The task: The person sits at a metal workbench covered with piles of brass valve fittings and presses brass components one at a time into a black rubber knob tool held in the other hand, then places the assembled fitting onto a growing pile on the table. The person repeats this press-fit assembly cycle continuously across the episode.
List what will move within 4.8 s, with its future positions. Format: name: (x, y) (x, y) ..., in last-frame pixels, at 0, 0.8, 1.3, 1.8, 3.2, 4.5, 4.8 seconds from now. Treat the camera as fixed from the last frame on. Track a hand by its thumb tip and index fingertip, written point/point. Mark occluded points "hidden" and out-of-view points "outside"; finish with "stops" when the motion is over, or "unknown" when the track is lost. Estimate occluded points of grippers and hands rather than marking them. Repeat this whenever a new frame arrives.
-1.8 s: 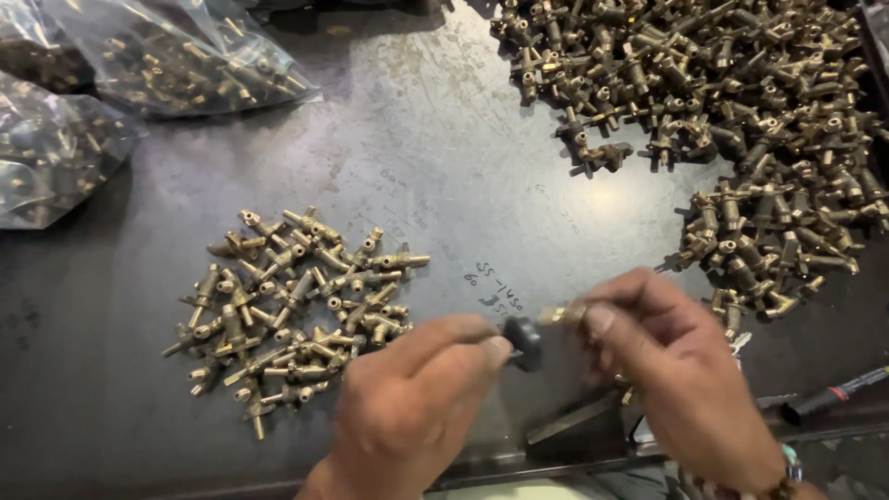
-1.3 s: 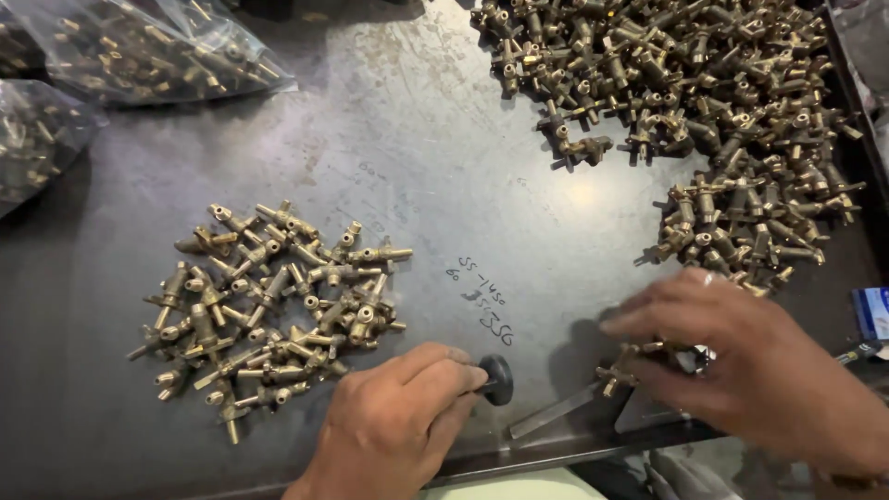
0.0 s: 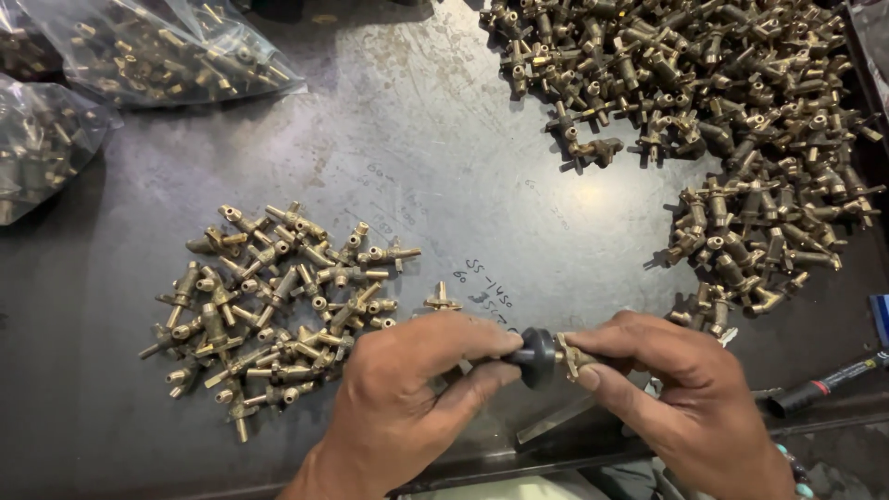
black rubber knob tool: (535, 357) (518, 365) (519, 356) (548, 345) (433, 298) (481, 330) (475, 331)
brass valve fitting: (440, 300) (440, 300) (440, 300) (446, 307) (260, 275) stops
brass valve fitting: (576, 358) (550, 368) (570, 336) hidden hidden hidden hidden
brass valve fitting: hidden hidden hidden hidden (485, 293) (512, 327) (506, 330)
brass valve fitting: hidden hidden hidden hidden (494, 250) (480, 207) (480, 207)
handful of brass valve fittings: (729, 275) (729, 275) (729, 275) (722, 259) (542, 308) (562, 365) (562, 365)
left hand: (506, 373)/(503, 339) (498, 372)/(499, 355) (497, 383)/(495, 362) (521, 356)/(528, 355) (420, 321)/(410, 301) (462, 351)/(456, 322) (452, 350)/(458, 326)
right hand: (584, 380)/(568, 345) (561, 384)/(554, 344) (592, 344)/(582, 331) (660, 274)/(714, 201) (494, 323)/(503, 297) (521, 344)/(511, 317) (521, 344)/(513, 316)

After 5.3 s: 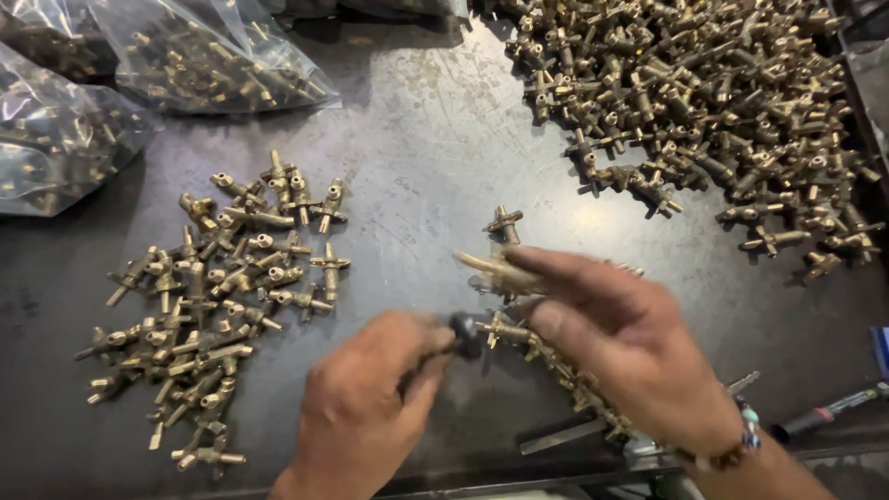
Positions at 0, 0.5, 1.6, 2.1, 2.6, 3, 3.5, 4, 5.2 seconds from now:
black rubber knob tool: (464, 336) (488, 346) (508, 329) (495, 334) (470, 327) (471, 363) (508, 334) (545, 329) (450, 358)
brass valve fitting: (500, 271) (349, 273) stops
brass valve fitting: (504, 225) (527, 221) (543, 330) (525, 337) (561, 290) (278, 366) stops
brass valve fitting: (513, 284) (513, 284) (513, 284) (513, 284) (513, 284) (499, 267) (559, 303) (571, 327) (498, 286)
left hand: (448, 362)/(450, 339) (466, 364)/(463, 340) (482, 345)/(480, 315) (473, 343)/(476, 330) (451, 357)/(452, 335) (449, 383)/(451, 360) (479, 358)/(480, 331) (509, 348)/(517, 322) (433, 379)/(431, 356)
right hand: (535, 312)/(523, 267) (519, 234)/(531, 220) (565, 336)/(552, 311) (544, 358)/(541, 335) (577, 300)/(562, 285) (489, 273)/(502, 251) (584, 298)/(563, 274) (611, 312)/(579, 315) (563, 324)/(545, 260)

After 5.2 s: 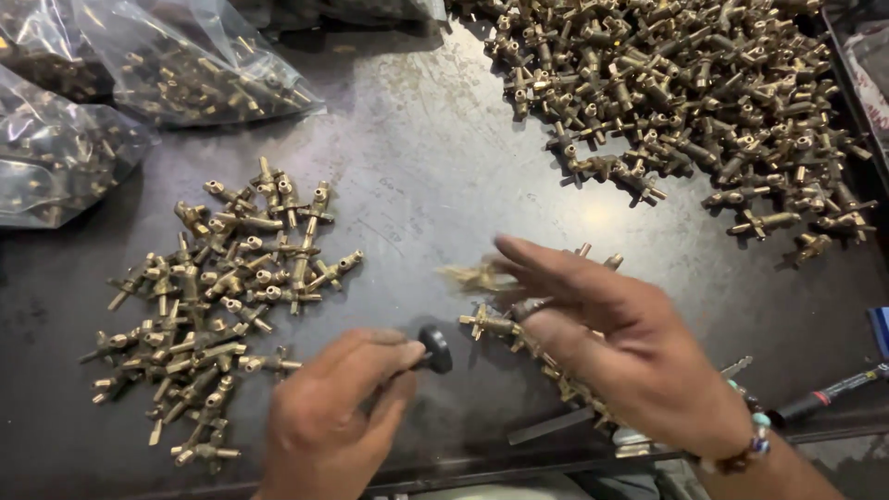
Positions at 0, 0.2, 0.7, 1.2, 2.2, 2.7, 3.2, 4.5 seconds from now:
black rubber knob tool: (433, 349) (443, 374) (454, 345) (485, 357) (432, 373) (437, 373) (459, 356) (483, 357)
brass valve fitting: (475, 276) (300, 326) stops
brass valve fitting: (488, 324) (488, 324) (498, 330) (516, 353) (410, 283) (334, 298) stops
brass valve fitting: hidden hidden (506, 308) (506, 308) (506, 308) (509, 305) (549, 289) (518, 357)
left hand: (418, 370)/(414, 348) (425, 393)/(425, 370) (432, 369)/(424, 341) (461, 376)/(459, 343) (412, 391)/(406, 369) (418, 395)/(414, 374) (437, 380)/(431, 348) (466, 376)/(468, 349)
right hand: (537, 310)/(519, 249) (506, 321)/(509, 282) (511, 348)/(504, 320) (527, 367)/(514, 338) (510, 324)/(508, 263) (513, 323)/(518, 296) (565, 298)/(562, 276) (523, 364)/(517, 346)

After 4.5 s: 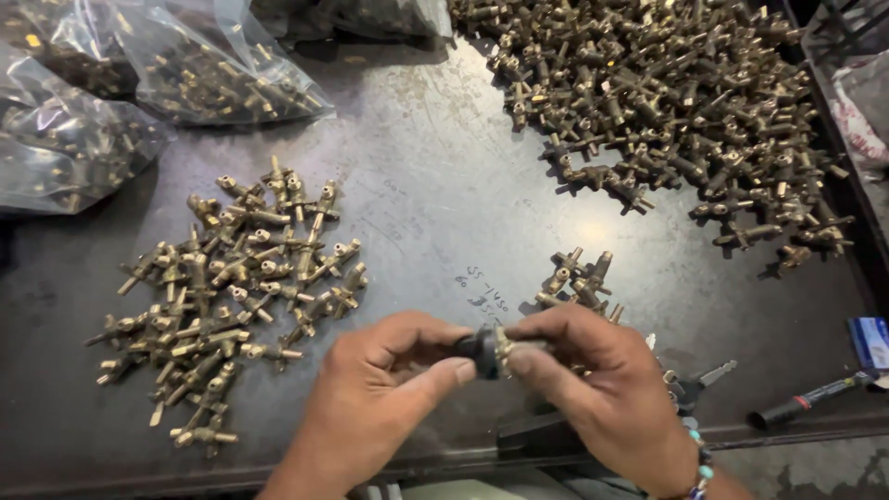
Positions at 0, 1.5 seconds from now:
black rubber knob tool: (482, 353) (493, 334)
left hand: (465, 371)/(468, 344) (471, 358)/(468, 323)
right hand: (522, 360)/(515, 343) (550, 334)/(543, 322)

